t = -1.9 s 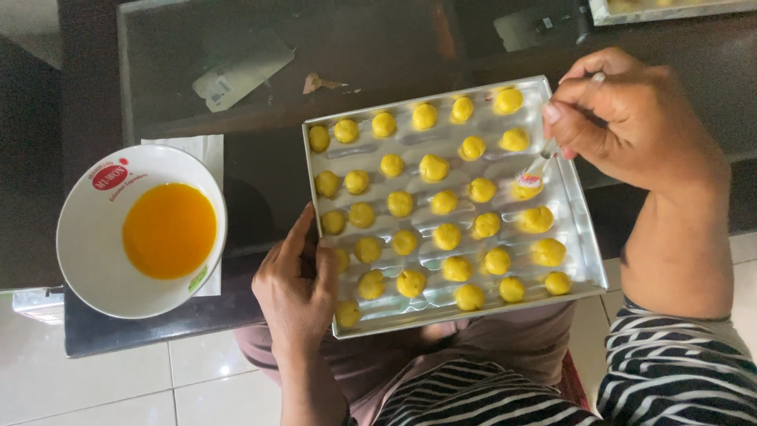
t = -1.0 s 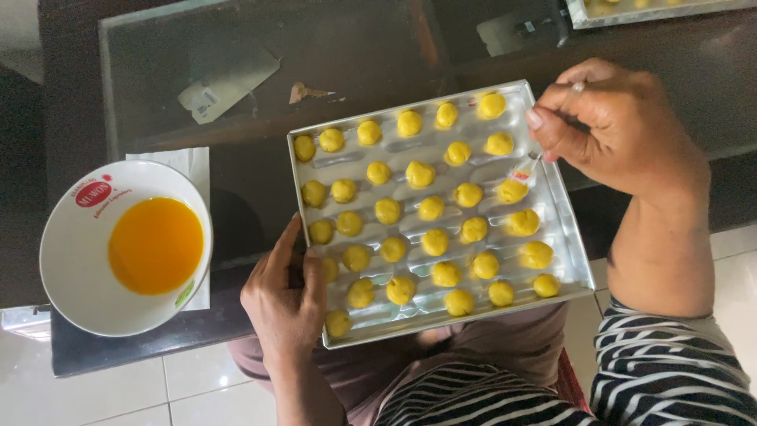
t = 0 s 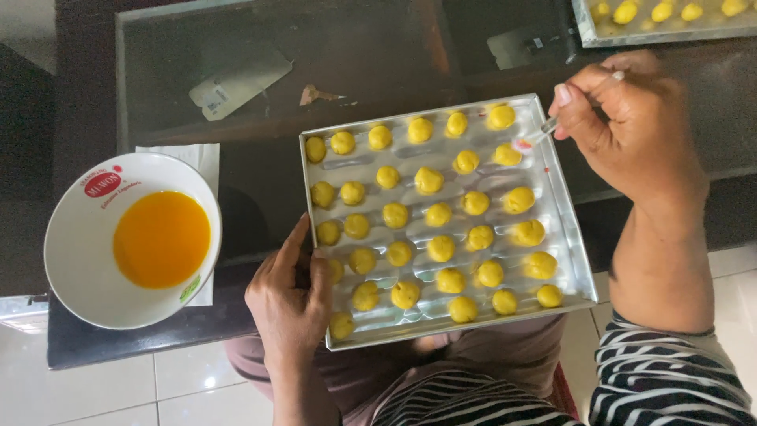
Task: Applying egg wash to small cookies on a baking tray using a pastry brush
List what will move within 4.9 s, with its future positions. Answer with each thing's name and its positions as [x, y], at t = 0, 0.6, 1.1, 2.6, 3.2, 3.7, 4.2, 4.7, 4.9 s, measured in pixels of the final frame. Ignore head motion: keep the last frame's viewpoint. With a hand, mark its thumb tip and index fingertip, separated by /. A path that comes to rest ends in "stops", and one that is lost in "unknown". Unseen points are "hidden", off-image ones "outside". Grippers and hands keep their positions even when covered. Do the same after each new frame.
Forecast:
small clear-handled pastry brush: [561, 117] [560, 119] [513, 151] [492, 164] [477, 165] [492, 155] [446, 167] [448, 158] [443, 168]
right hand: [564, 86]/[560, 107] [561, 89]/[557, 112] [523, 137]/[512, 155] [495, 151]/[484, 165] [480, 165]/[473, 159] [511, 134]/[500, 146] [468, 154]/[455, 158] [474, 145]/[459, 155] [467, 157]/[451, 166]

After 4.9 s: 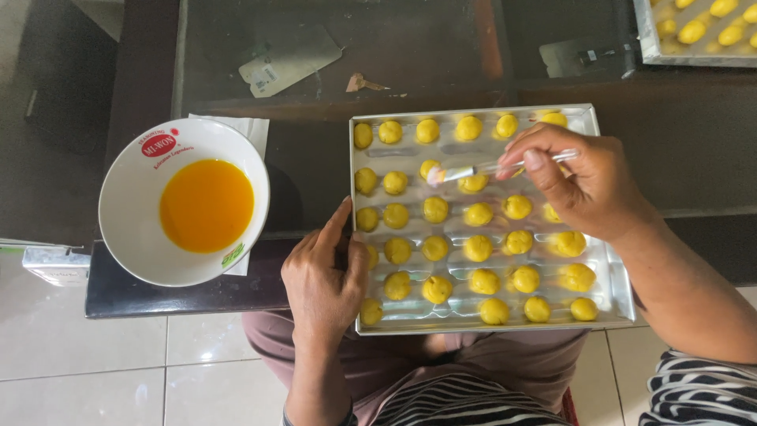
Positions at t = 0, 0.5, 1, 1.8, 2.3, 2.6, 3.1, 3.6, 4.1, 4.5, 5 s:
small clear-handled pastry brush: [499, 167] [493, 165] [462, 170] [446, 172] [428, 169] [426, 163] [425, 168] [414, 131] [419, 132] [441, 123] [443, 124]
right hand: [528, 157]/[506, 166] [521, 150]/[502, 158] [488, 166]/[466, 166] [468, 173]/[449, 172] [446, 172]/[427, 166] [448, 161]/[429, 161] [447, 163]/[427, 165] [434, 130]/[411, 130] [438, 133]/[418, 129] [463, 110]/[444, 118] [464, 118]/[445, 119]

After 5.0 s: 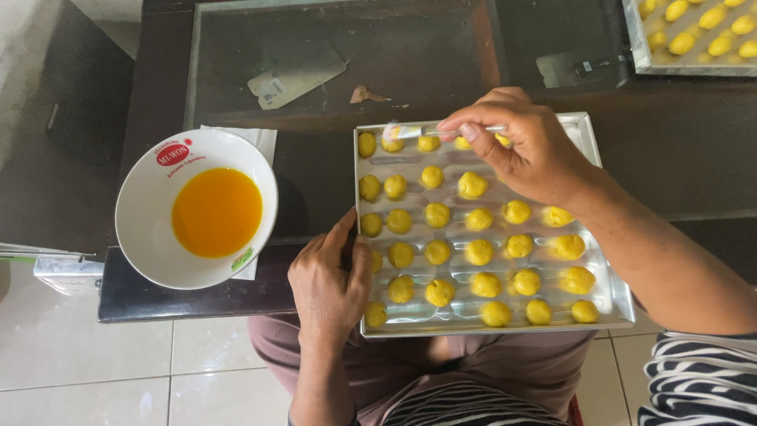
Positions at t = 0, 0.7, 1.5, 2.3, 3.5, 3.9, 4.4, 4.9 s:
small clear-handled pastry brush: [444, 131] [479, 131] [535, 102] [526, 114] [561, 104] [545, 116] [545, 108] [608, 86]
right hand: [463, 125]/[446, 127] [504, 117]/[485, 125] [557, 70]/[537, 90] [538, 95]/[527, 108] [576, 74]/[566, 93] [558, 96]/[556, 110] [552, 86]/[551, 93] [621, 31]/[624, 78]

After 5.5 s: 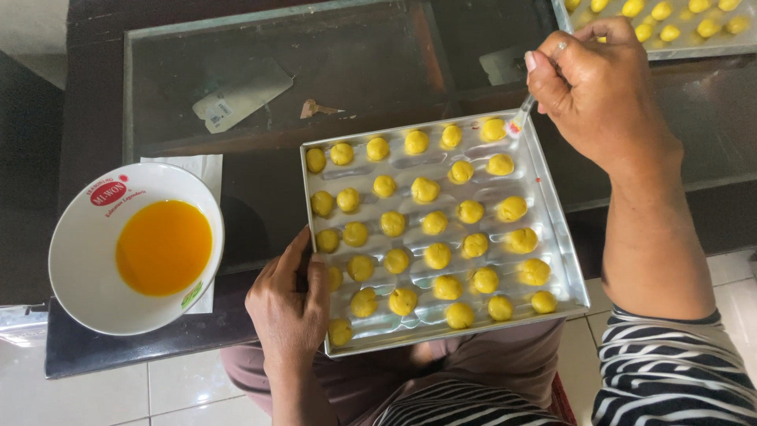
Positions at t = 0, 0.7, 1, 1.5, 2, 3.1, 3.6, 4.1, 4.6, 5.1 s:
small clear-handled pastry brush: [532, 95] [532, 95] [521, 99] [517, 117] [524, 109] [487, 141] [479, 134] [494, 141] [457, 167] [457, 156]
right hand: [536, 55]/[544, 76] [528, 53]/[538, 79] [524, 62]/[530, 90] [516, 75]/[522, 104] [527, 62]/[542, 100] [485, 108]/[487, 127] [479, 114]/[480, 123] [491, 103]/[499, 127] [461, 150]/[453, 161] [459, 140]/[468, 149]

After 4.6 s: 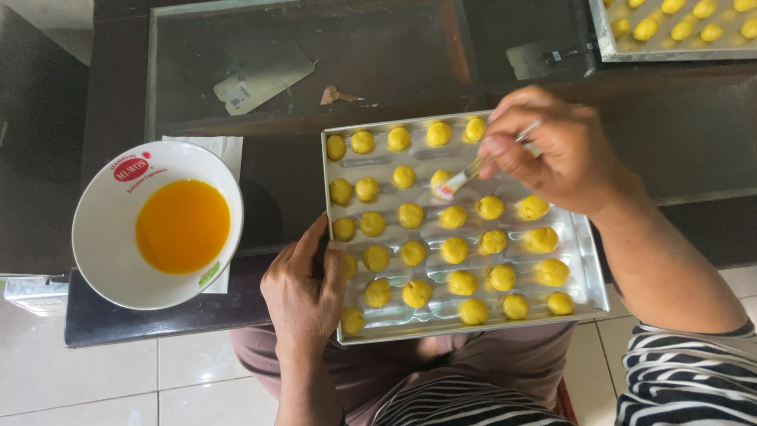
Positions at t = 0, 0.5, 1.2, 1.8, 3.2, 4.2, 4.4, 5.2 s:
small clear-handled pastry brush: [485, 161] [486, 150] [481, 163] [485, 161] [447, 180] [420, 180] [415, 187] [403, 181]
right hand: [491, 144]/[480, 154] [490, 133]/[497, 143] [488, 146]/[481, 152] [492, 142]/[492, 149] [463, 177]/[455, 182] [435, 181]/[426, 181] [431, 189]/[420, 190] [411, 184]/[404, 182]

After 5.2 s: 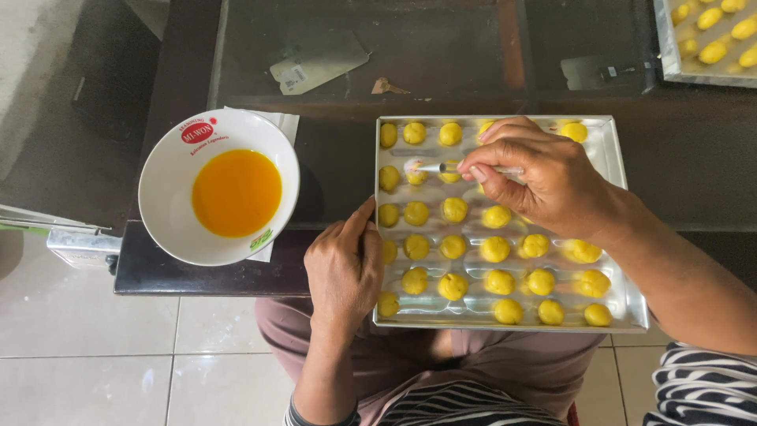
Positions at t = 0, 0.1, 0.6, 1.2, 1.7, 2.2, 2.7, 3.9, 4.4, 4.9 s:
small clear-handled pastry brush: [462, 169] [459, 171] [452, 185] [446, 194] [449, 216] [453, 218] [472, 200] [502, 197] [511, 200] [519, 191]
right hand: [471, 173]/[463, 171] [466, 176]/[457, 171] [462, 189]/[449, 187] [456, 199]/[443, 197] [467, 216]/[449, 221] [469, 221]/[454, 225] [486, 199]/[471, 204] [524, 189]/[502, 194] [528, 184]/[512, 195] [537, 180]/[517, 188]

